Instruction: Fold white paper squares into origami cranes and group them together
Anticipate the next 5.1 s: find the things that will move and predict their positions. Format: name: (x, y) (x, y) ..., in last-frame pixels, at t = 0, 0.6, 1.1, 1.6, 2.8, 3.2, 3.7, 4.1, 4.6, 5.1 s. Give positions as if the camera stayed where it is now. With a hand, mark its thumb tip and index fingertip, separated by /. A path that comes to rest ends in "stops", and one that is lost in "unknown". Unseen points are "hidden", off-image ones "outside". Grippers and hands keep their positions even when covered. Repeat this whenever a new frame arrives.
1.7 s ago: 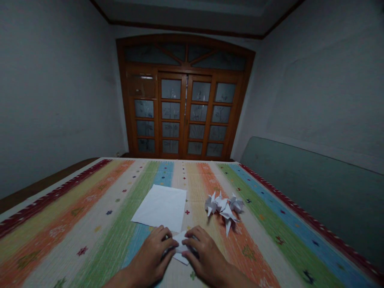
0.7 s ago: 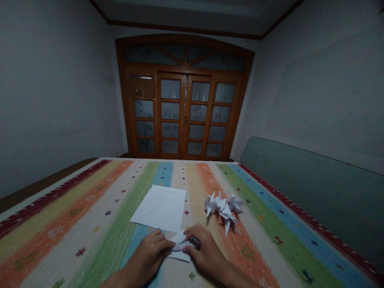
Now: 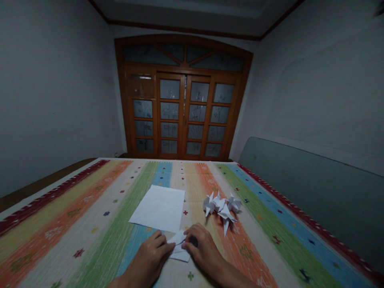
partly folded white paper crane: (179, 246) (178, 246) (178, 248) (178, 247) (179, 244) (181, 243) (182, 246) (182, 247) (182, 253) (182, 254)
left hand: (172, 247)/(178, 249) (169, 249)/(175, 255) (166, 251)/(173, 259) (164, 258)/(170, 265) (171, 253)/(171, 256) (169, 245)/(171, 250) (170, 242)/(175, 243) (172, 241)/(175, 244) (171, 247)/(173, 249) (170, 245)/(172, 248)
right hand: (188, 246)/(186, 244) (188, 244)/(186, 243) (187, 245)/(179, 237) (187, 251)/(177, 246) (189, 251)/(179, 249) (192, 255)/(181, 245) (194, 242)/(188, 244) (191, 240)/(189, 247) (192, 249)/(192, 247) (190, 246)/(189, 244)

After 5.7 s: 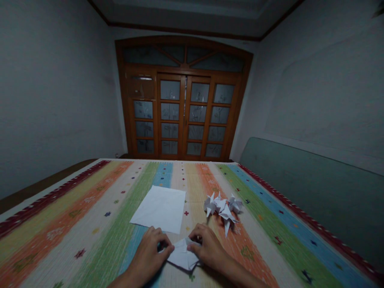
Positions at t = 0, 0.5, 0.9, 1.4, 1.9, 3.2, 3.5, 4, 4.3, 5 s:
left hand: (172, 246)/(170, 250) (171, 249)/(171, 249) (168, 251)/(170, 253) (167, 250)/(168, 258) (172, 262)/(179, 255) (171, 256)/(175, 259) (171, 255)/(176, 257) (168, 257)/(174, 265) (168, 261)/(174, 265) (173, 259)/(178, 261)
right hand: (190, 249)/(188, 243) (191, 246)/(184, 241) (194, 245)/(188, 247) (197, 252)/(187, 255) outside/(187, 257) (190, 256)/(189, 262) (192, 260)/(190, 260) (192, 259)/(191, 258) (192, 258)/(186, 259) (193, 272)/(188, 263)

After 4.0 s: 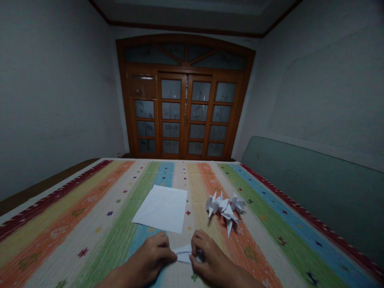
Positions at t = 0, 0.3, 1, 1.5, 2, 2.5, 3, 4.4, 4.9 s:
left hand: (170, 257)/(176, 265) (170, 261)/(176, 264) (175, 259)/(180, 261) (175, 252)/(182, 254) (174, 254)/(182, 259) (176, 256)/(181, 262) (176, 254)/(185, 253) (174, 257)/(181, 260) (174, 256)/(181, 259)
right hand: (195, 259)/(194, 258) (194, 258)/(188, 258) (195, 272)/(191, 263) (192, 251)/(189, 254) (192, 257)/(186, 250) (193, 256)/(184, 247) (194, 252)/(190, 254) (195, 262)/(188, 256) (193, 258)/(188, 258)

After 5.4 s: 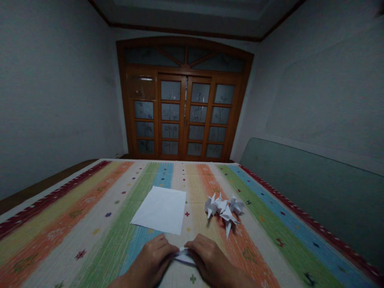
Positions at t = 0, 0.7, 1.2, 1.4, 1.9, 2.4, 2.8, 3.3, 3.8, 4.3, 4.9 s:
partly folded white paper crane: (183, 255) (181, 256) (181, 256) (180, 257) (184, 250) (186, 249) (185, 250) (185, 247) (186, 246) stops
left hand: (172, 254)/(180, 256) (166, 249)/(174, 253) (161, 252)/(169, 251) (160, 255)/(168, 254) (167, 265)/(178, 265) (175, 260)/(188, 249) (178, 250)/(186, 248) (179, 245)/(186, 233) (181, 243)/(186, 242) (184, 247)/(188, 248) (181, 247)/(187, 234)
right hand: (192, 252)/(186, 255) (190, 250)/(184, 253) (188, 272)/(186, 255) (189, 267)/(183, 252) (195, 261)/(181, 255) (191, 254)/(185, 257) (194, 252)/(189, 251) (194, 248)/(191, 249) (195, 247)/(193, 242) (194, 246)/(193, 234) (188, 247)/(191, 232)

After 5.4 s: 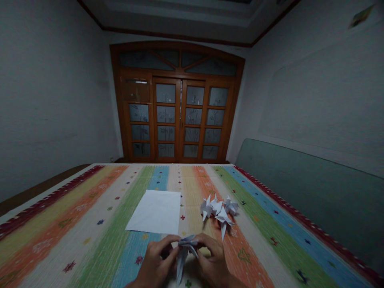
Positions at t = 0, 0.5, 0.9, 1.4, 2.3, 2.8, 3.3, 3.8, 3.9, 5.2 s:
partly folded white paper crane: (186, 250) (188, 256) (186, 247) (184, 240) (186, 244) (183, 243) (184, 246) stops
left hand: (182, 245)/(183, 243) (178, 257)/(183, 255) (176, 252)/(181, 253) (181, 249)/(180, 234) (181, 252)/(184, 254) (179, 254)/(184, 256) (180, 256)/(186, 257) (178, 262)/(187, 259) (178, 265)/(189, 263) (174, 249)/(176, 234)
right hand: (191, 245)/(188, 249) (193, 257)/(186, 256) (191, 247)/(185, 252) (185, 246)/(190, 237) (184, 256)/(186, 256) (192, 250)/(187, 248) (189, 250)/(187, 253) (188, 257)/(186, 254) (186, 259)/(185, 254) (186, 251)/(189, 254)

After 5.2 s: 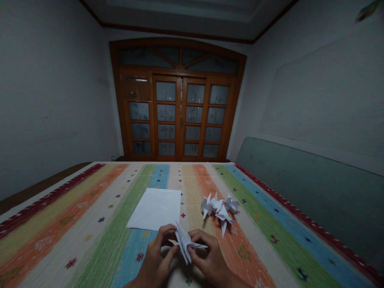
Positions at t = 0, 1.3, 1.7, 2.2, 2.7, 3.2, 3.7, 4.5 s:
partly folded white paper crane: (184, 243) (185, 243) (185, 245) (185, 251) (184, 251) (184, 248) stops
left hand: (175, 246)/(176, 231) (179, 248)/(182, 253) (179, 249)/(185, 256) (173, 255)/(177, 261) (174, 253)/(181, 260) (179, 251)/(183, 257) (177, 249)/(180, 260) (180, 250)/(183, 256)
right hand: (187, 248)/(189, 251) (186, 247)/(188, 247) (187, 247)/(189, 249) (189, 253)/(192, 258) (187, 252)/(183, 255) (186, 242)/(184, 256) (186, 243)/(185, 257) (186, 244)/(186, 261)

